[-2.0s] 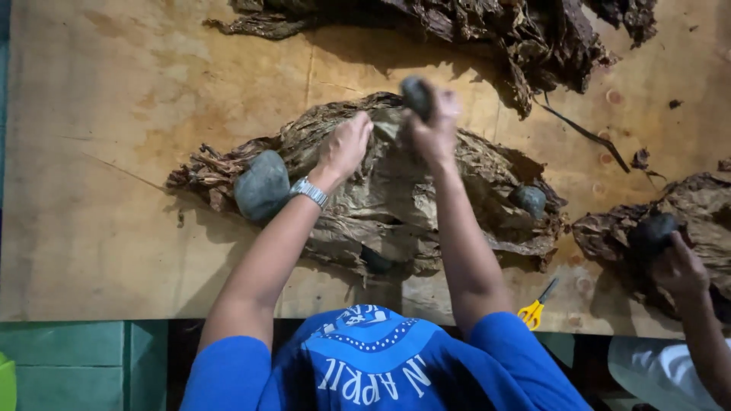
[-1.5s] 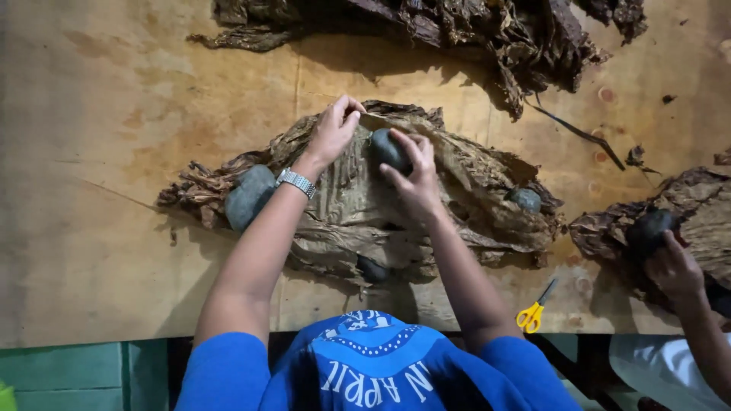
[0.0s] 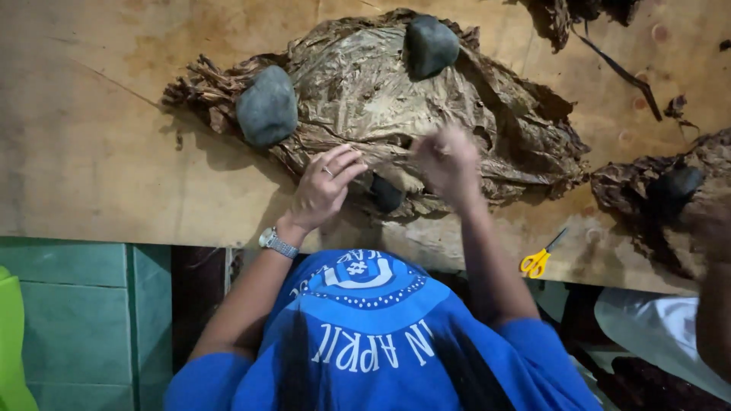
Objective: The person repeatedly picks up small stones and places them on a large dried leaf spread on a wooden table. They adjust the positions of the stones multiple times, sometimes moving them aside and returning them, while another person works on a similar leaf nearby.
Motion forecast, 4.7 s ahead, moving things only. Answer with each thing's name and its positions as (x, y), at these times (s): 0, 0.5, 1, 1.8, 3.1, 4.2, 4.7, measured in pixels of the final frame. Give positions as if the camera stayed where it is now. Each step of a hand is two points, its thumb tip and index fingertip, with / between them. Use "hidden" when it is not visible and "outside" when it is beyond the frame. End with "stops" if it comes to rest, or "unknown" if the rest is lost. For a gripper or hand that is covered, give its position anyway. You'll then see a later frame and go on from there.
dark flat oblong stone: (385, 193) (381, 185) (395, 221) (465, 232) (390, 190) (395, 182) (396, 182)
left hand: (344, 180)/(365, 165) (369, 174)/(371, 152) (351, 178)/(357, 169) (373, 173)/(379, 174) (313, 189)/(316, 188) (334, 177)/(338, 171) (322, 189)/(327, 184)
right hand: (419, 144)/(425, 150) (369, 207)/(393, 163) (398, 242)/(410, 205) (478, 267)/(466, 217) (373, 217)/(399, 172) stops

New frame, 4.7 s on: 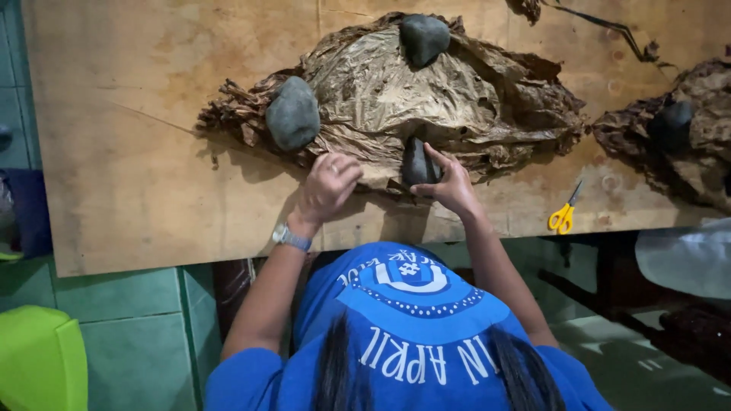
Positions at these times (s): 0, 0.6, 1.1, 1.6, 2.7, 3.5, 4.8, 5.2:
dark rounded triangular stone: (424, 39) (424, 39) (424, 39) (415, 31) (476, 30) (427, 32) (432, 47) (432, 47)
dark flat oblong stone: (419, 163) (413, 168) (415, 178) stops
large broad dried leaf: (400, 103) (401, 109) (406, 112) (406, 112) (421, 100) hidden (420, 109) (420, 109)
left hand: (357, 176)/(362, 170) (363, 196)/(361, 189) (397, 180)/(396, 174) (438, 94)/(440, 86) outside unknown
right hand: (411, 196)/(425, 146) (405, 198)/(425, 145) (451, 118)/(460, 95) (406, 50)/(418, 11) (466, 35)/(489, 2) (424, 47)/(426, 9) (455, 133)/(472, 98) (586, 128)/(592, 115)

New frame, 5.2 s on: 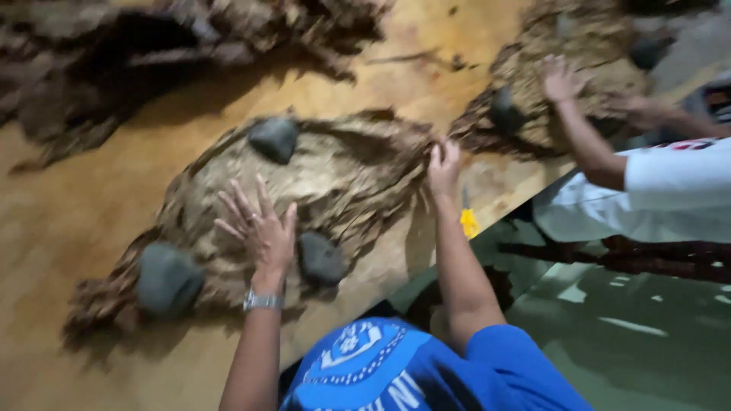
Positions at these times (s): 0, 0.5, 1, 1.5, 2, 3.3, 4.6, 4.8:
small round greenish stone: hidden hidden hidden (454, 130) (374, 154) (402, 135) stops
left hand: (299, 204)/(265, 177) (373, 166)/(349, 122) (379, 159)/(363, 127) (384, 141)/(376, 127) (355, 118)/(352, 111) (328, 264)/(301, 242) (319, 279)/(309, 259) (323, 291)/(321, 280)
right hand: (434, 145)/(432, 133) (418, 146)/(413, 137) (421, 160)/(431, 126) (437, 138)/(467, 104) (370, 167)/(373, 132) (362, 236)/(351, 227) (374, 263)/(368, 260) (341, 263)/(329, 245)

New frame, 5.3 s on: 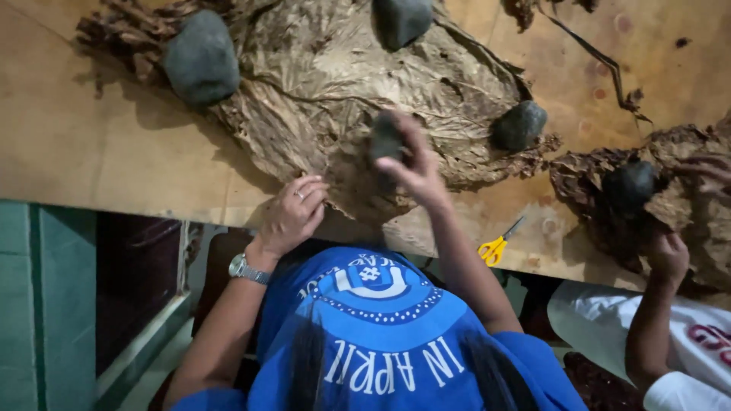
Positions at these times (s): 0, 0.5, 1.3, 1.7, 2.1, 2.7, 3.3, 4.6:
dark flat oblong stone: (387, 143) (470, 158) (353, 166) (363, 165) stops
large broad dried leaf: (360, 97) (361, 105) (353, 98) (350, 101) (379, 96) stops
left hand: (324, 202)/(327, 198) (352, 214)/(354, 213) (286, 166)/(269, 157) (237, 145)/(234, 126) (315, 126)/(316, 93) (317, 102)/(308, 58) stops
right hand: (376, 162)/(396, 110) (492, 159)/(485, 135) (331, 186)/(350, 141) (331, 182)/(355, 138) (345, 181)/(370, 136) (365, 48)/(369, 6) outside outside

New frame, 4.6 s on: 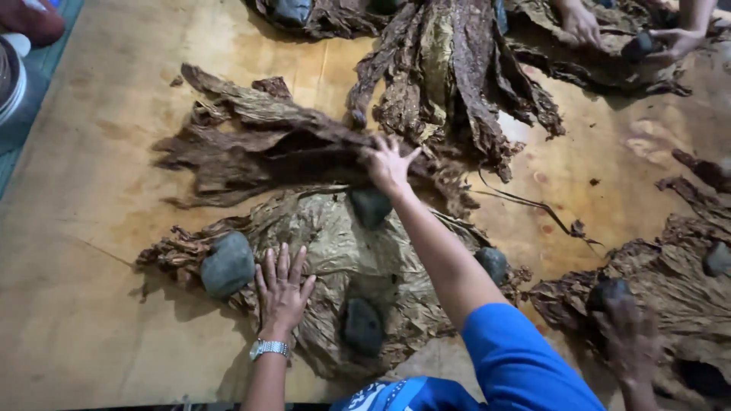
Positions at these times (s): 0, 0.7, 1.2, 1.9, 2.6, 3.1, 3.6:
bunch of dark dried leaves: (303, 151) (297, 168) stops
long folded dried leaf: (280, 112) (305, 110) (323, 86) (327, 126) (297, 214) (300, 231) (298, 273)
left hand: (316, 278)/(305, 249) (317, 277)/(305, 248) (316, 278)/(305, 250) (314, 281)/(303, 252) (288, 271)/(282, 265) (277, 295)/(269, 286) (206, 339)/(205, 332)
right hand: (362, 162)/(361, 153) (412, 151)/(416, 144) (433, 121)/(428, 121) (415, 162)/(418, 157) (342, 264)/(348, 264) (338, 279)/(344, 268) (335, 285)/(334, 273)

